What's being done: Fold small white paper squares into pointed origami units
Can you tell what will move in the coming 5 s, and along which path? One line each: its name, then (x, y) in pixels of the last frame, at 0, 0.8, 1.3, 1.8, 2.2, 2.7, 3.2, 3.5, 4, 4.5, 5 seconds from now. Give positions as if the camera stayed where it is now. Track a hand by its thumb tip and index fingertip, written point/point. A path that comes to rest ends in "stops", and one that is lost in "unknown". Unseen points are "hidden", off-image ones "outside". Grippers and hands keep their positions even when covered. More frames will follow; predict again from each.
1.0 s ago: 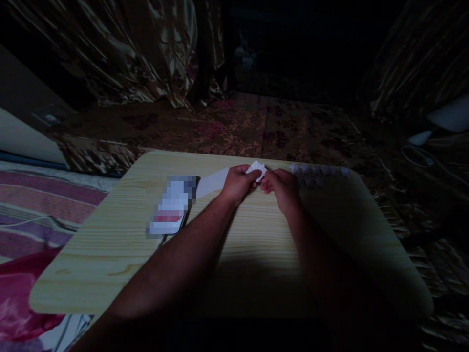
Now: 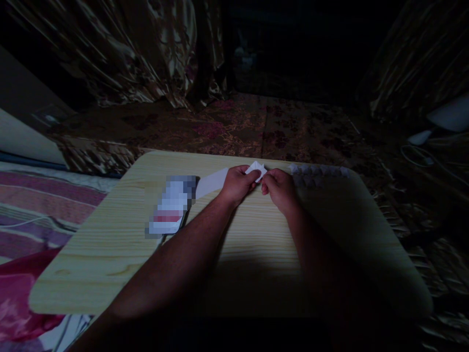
right hand: (264, 177)/(263, 181) (264, 174)/(265, 177) (264, 175)/(264, 179) (264, 176)/(264, 181) (263, 176)/(264, 181) (266, 175)/(266, 180) (266, 176)/(266, 180) (263, 176)/(265, 179) (263, 177)/(264, 179) (263, 176)/(267, 181) (270, 169)/(271, 174)

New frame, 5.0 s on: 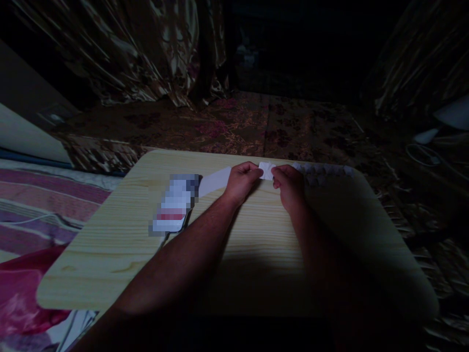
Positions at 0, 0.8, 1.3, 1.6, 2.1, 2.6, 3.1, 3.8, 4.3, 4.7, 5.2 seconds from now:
white folded origami paper: (267, 171) (260, 162) (262, 164) (262, 164) (262, 164) (261, 165) (259, 167) (261, 180) (260, 183) (260, 189) (262, 194)
left hand: (264, 172)/(258, 175) (260, 167)/(253, 173) (261, 168)/(256, 174) (262, 168)/(257, 175) (266, 171)/(258, 168) (267, 171)/(262, 171) (269, 169)/(263, 172) (264, 175)/(259, 178) (263, 179)/(260, 180) (266, 183)/(262, 186) (266, 188)/(264, 189)
right hand: (273, 167)/(274, 173) (264, 176)/(265, 172) (261, 178)/(265, 170) (263, 174)/(265, 171) (264, 172)/(267, 172) (266, 173)/(265, 173) (268, 175)/(264, 175) (266, 175)/(264, 175) (264, 180)/(264, 176) (266, 183)/(267, 182) (268, 187)/(268, 186)

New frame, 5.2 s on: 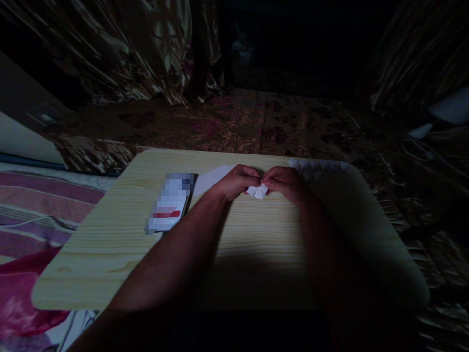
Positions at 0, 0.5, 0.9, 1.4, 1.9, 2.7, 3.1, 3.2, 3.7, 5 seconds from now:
white folded origami paper: (258, 191) (261, 192) (262, 192) (262, 192) (263, 192) (263, 192) (262, 182) (262, 180) (259, 168) (255, 166)
left hand: (262, 185)/(259, 186) (264, 187)/(261, 187) (264, 187)/(261, 187) (264, 188)/(261, 187) (264, 188)/(262, 188) (265, 187)/(262, 187) (268, 186)/(263, 184) (267, 184)/(262, 182) (266, 177)/(264, 173) (262, 175)/(257, 174)
right hand: (263, 184)/(264, 183) (264, 182)/(266, 182) (264, 181)/(266, 182) (266, 183)/(265, 182) (265, 183)/(265, 182) (265, 183)/(266, 179) (266, 177)/(270, 173) (266, 175)/(270, 172) (265, 175)/(271, 168) (262, 176)/(267, 169)

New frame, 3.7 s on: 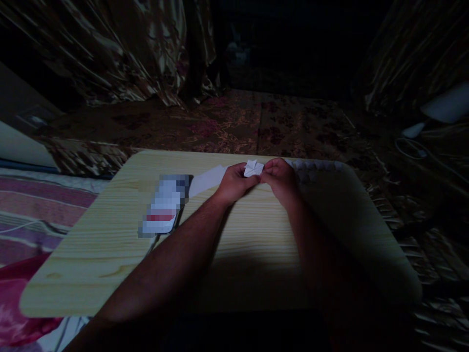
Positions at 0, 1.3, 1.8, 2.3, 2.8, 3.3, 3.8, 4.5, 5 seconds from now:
right hand: (260, 176)/(266, 168) (257, 176)/(262, 169) (257, 177)/(262, 170) (257, 175)/(263, 169) (257, 175)/(263, 170) (258, 174)/(265, 169) (256, 174)/(264, 168) (257, 174)/(256, 176) (257, 176)/(257, 180)

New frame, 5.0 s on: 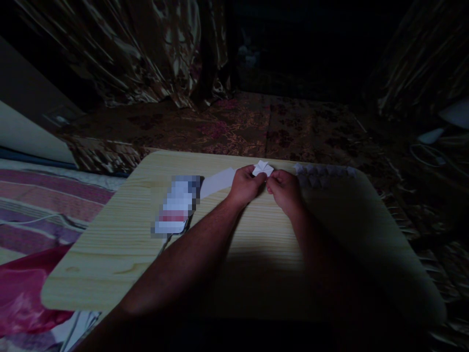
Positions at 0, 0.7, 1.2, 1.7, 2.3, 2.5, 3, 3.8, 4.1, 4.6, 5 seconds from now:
right hand: (268, 179)/(267, 184) (267, 179)/(270, 186) (268, 177)/(271, 185) (273, 176)/(272, 183) (273, 172)/(274, 176) (273, 173)/(276, 173) (271, 175)/(271, 176) (271, 175)/(270, 176) (271, 176)/(270, 177) (270, 176)/(268, 176) (269, 177)/(265, 179)

